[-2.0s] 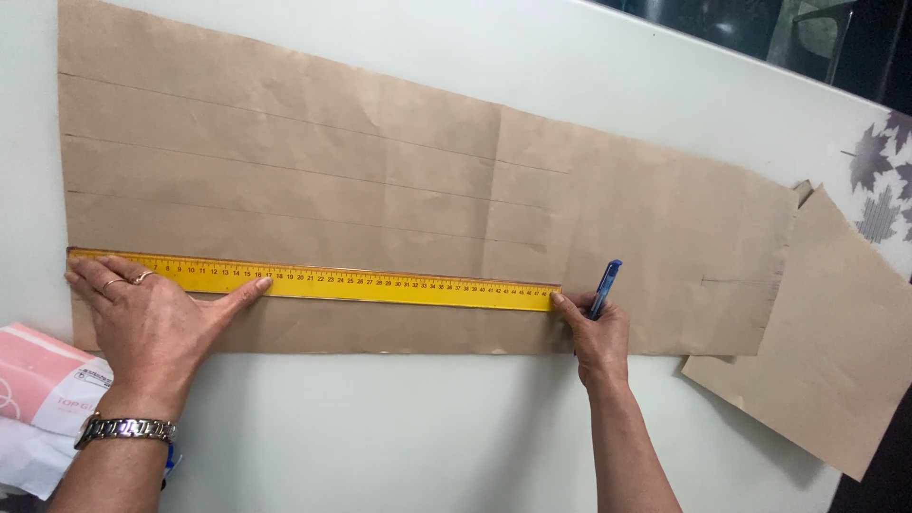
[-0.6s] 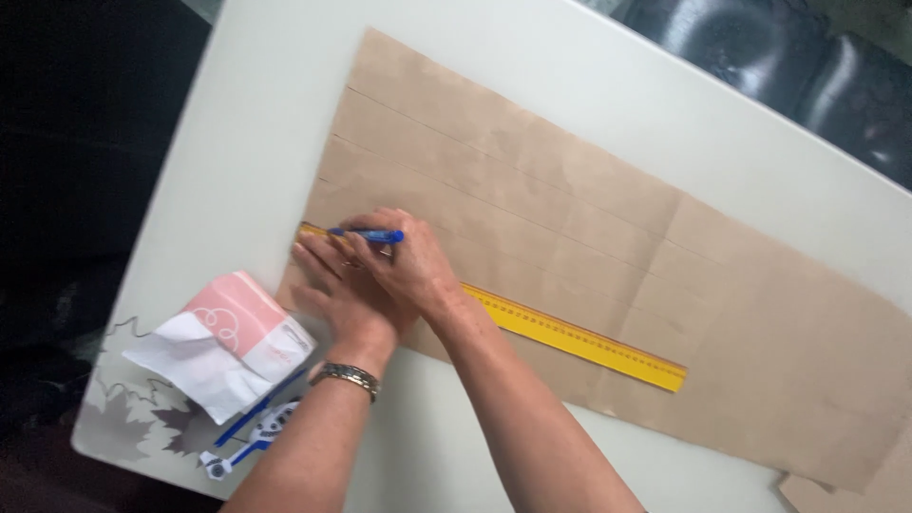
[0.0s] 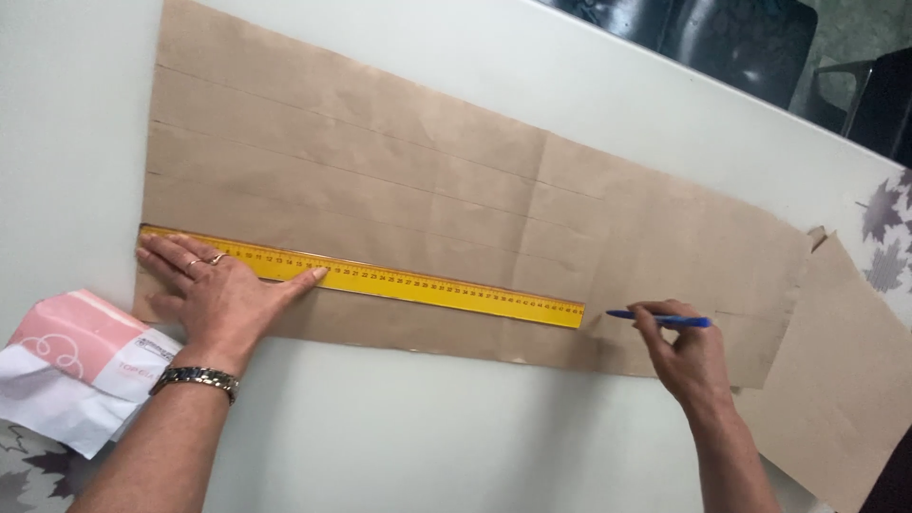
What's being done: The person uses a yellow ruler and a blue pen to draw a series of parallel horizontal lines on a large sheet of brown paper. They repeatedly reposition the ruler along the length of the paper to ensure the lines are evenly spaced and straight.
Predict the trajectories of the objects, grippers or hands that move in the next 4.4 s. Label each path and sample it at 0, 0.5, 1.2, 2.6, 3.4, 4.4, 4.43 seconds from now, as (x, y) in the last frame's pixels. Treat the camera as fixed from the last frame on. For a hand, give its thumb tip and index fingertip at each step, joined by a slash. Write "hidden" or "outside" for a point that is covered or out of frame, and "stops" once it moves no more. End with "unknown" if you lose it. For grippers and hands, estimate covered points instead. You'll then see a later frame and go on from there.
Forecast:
yellow ruler: (368, 281) (359, 280) (377, 322) (366, 320) (354, 319) (372, 319) (368, 317)
blue pen: (660, 319) (602, 335) (606, 348) (609, 351) (605, 350) (602, 330) (588, 319)
left hand: (325, 274)/(165, 236) (150, 249)/(111, 246) (158, 296)/(124, 294) (164, 292)/(162, 291) (313, 315)/(156, 281) (319, 316)/(167, 279) (321, 314)/(172, 279)
right hand: (636, 311)/(631, 312) (577, 316)/(573, 316) (569, 342)/(577, 351) (572, 343)/(580, 359) (568, 341)/(578, 354) (589, 316)/(568, 334) (566, 307)/(543, 323)

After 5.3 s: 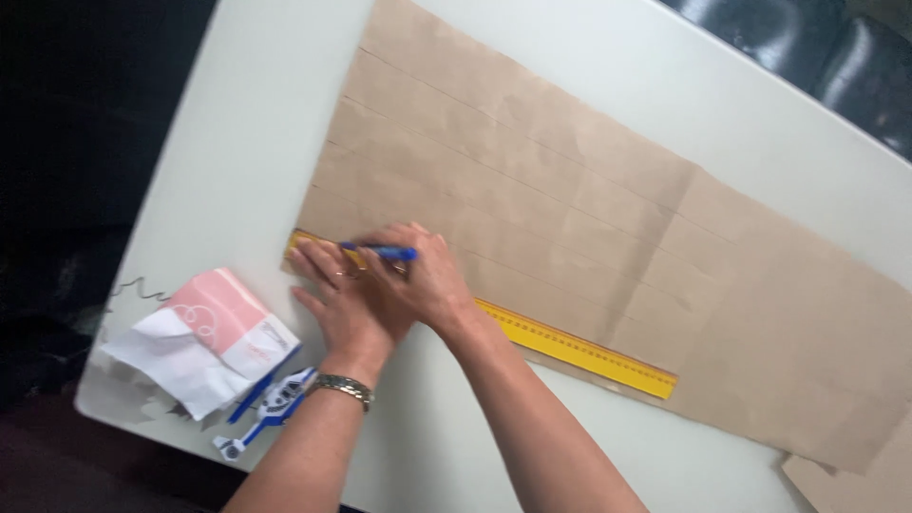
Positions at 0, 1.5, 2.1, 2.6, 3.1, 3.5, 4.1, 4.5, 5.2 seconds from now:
yellow ruler: (482, 316) (518, 328) (735, 282) (718, 275) (717, 276) (736, 279) (735, 274) (737, 271) (747, 275)
blue pen: (379, 251) (753, 445) outside (876, 380) outside (887, 391) (889, 381) (901, 377) (902, 379)
right hand: (362, 256)/(356, 246) (728, 419)/(725, 426) (885, 362)/(903, 370) (844, 356)/(869, 364) outside (865, 375)/(902, 372) (868, 368)/(900, 363) (883, 368)/(904, 359) (886, 368)/(906, 359)

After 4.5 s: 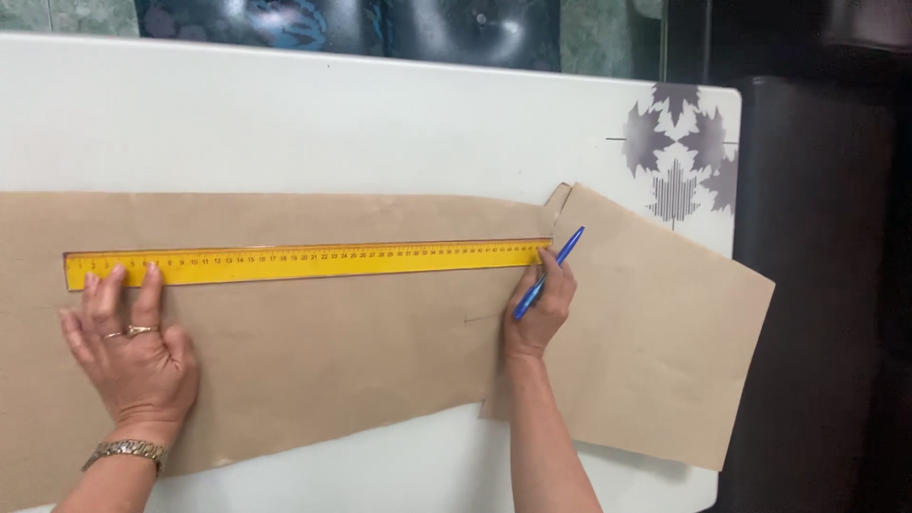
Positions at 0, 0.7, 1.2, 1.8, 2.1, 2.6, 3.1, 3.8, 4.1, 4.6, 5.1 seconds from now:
yellow ruler: (319, 261) (324, 262) (325, 263) (346, 263) (348, 265) (347, 263) (325, 264) (329, 264) (344, 260) (339, 259) (349, 261)
left hand: (159, 334)/(151, 273) (175, 315)/(159, 271) (179, 314)/(159, 271) (185, 317)/(166, 271) (186, 315)/(164, 273) (188, 315)/(164, 272) (182, 315)/(160, 273) (183, 313)/(164, 273) (187, 315)/(170, 268) (299, 324)/(268, 259) (336, 323)/(342, 256)

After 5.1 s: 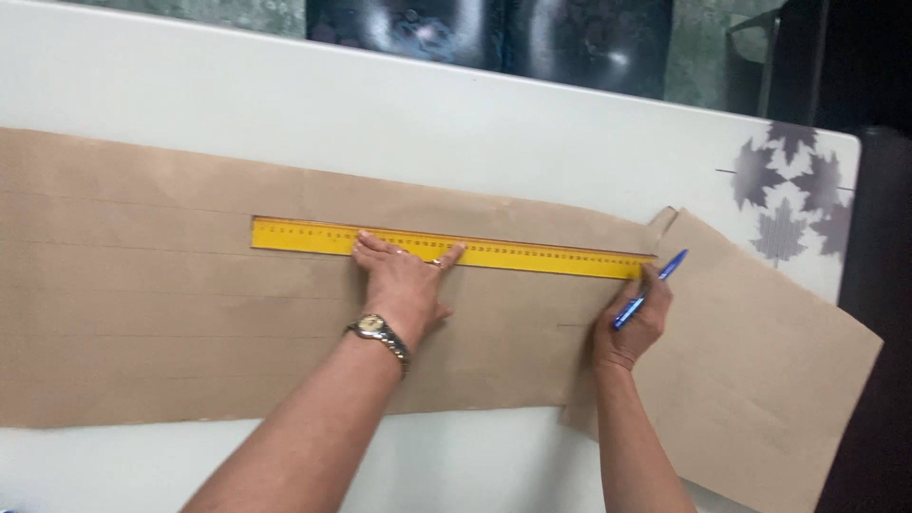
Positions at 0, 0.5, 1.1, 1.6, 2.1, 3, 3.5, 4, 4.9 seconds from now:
yellow ruler: (456, 252) (451, 252) (449, 250) (441, 247) (448, 251) (446, 277) (442, 278) (434, 280) (431, 285)
blue pen: (650, 289) (413, 216) (564, 230) (694, 246) (649, 302) (639, 317) (630, 321) stops
left hand: (441, 305)/(452, 246) (418, 270)/(380, 250) (434, 313)/(449, 245) (435, 312)/(452, 243) (415, 294)/(420, 247) (308, 301)/(290, 260) (301, 299)/(289, 267) (295, 297)/(281, 266) (290, 297)/(280, 269)
right hand: (634, 279)/(637, 265) (387, 217)/(383, 213) (533, 233)/(530, 231) (667, 243)/(662, 245) (640, 284)/(648, 269) (622, 296)/(636, 297) (607, 300)/(631, 294) (606, 301)/(630, 299) (611, 302)/(628, 304)

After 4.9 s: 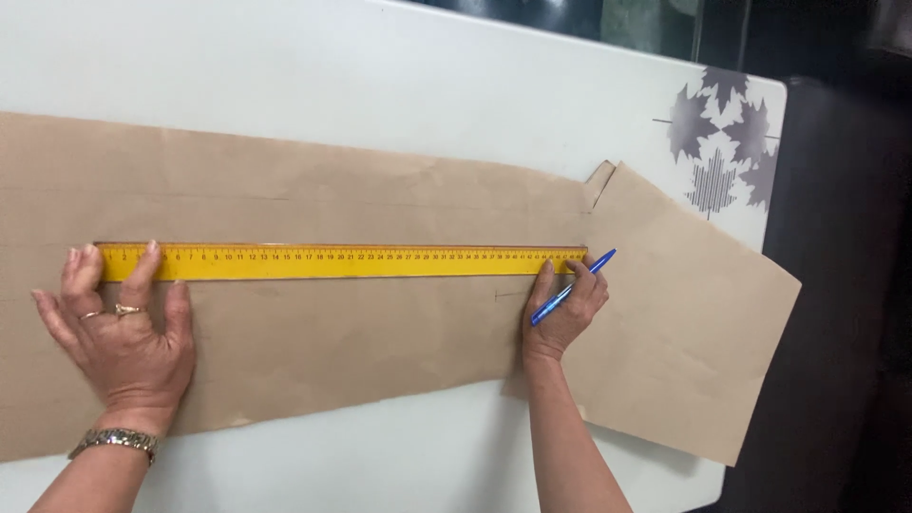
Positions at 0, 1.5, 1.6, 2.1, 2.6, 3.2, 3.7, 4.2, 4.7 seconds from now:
yellow ruler: (351, 262) (378, 265) (377, 266) (378, 265) (354, 263) (364, 265) (376, 260) (378, 260) (367, 264)
blue pen: (573, 286) (578, 287) (579, 287) (578, 286) (575, 285) (577, 287) (577, 284) (577, 283) (531, 280)
left hand: (175, 289)/(153, 256) (182, 286)/(159, 261) (183, 286)/(160, 261) (186, 287)/(163, 262) (179, 285)/(157, 266) (176, 284)/(160, 265) (312, 329)/(286, 260) (332, 358)/(318, 273) (338, 357)/(319, 271)
right hand: (551, 266)/(568, 266) (558, 264)/(574, 269) (558, 264)/(575, 268) (557, 264)/(574, 266) (554, 265)/(569, 266) (555, 265)/(571, 264) (556, 263)/(571, 267) (555, 264)/(571, 268) (522, 263)/(520, 238)

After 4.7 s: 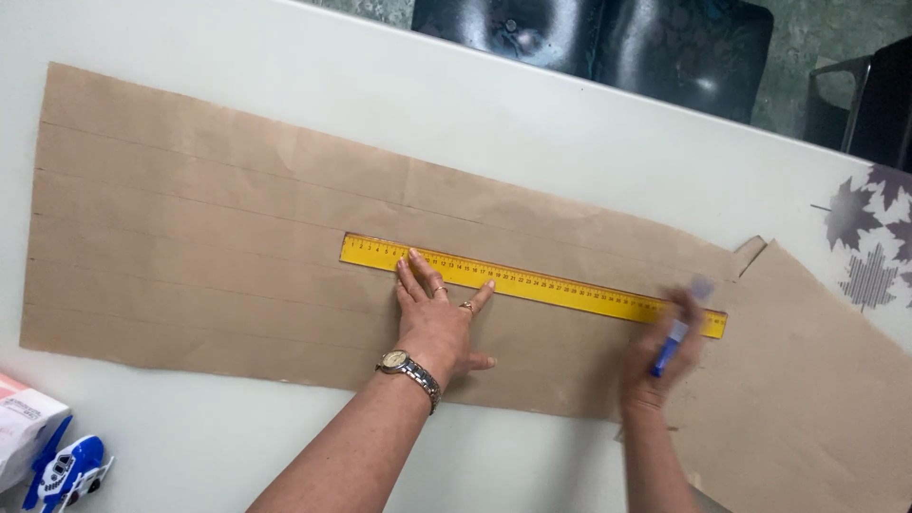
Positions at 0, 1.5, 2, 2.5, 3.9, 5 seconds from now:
yellow ruler: (530, 285) (517, 284) (523, 285) (518, 284) (514, 317) (526, 325)
blue pen: (678, 331) (759, 331) (780, 321) (725, 291) (704, 385) (701, 386)
left hand: (493, 359)/(486, 283) (486, 360)/(487, 283) (493, 361)/(487, 286) (490, 360)/(487, 283) (366, 335)/(359, 292) (361, 335)/(358, 298)
right hand: (670, 313)/(672, 290) (708, 311)/(706, 308) (728, 307)/(726, 307) (677, 287)/(670, 292) (700, 364)/(721, 360) (693, 360)/(713, 363)

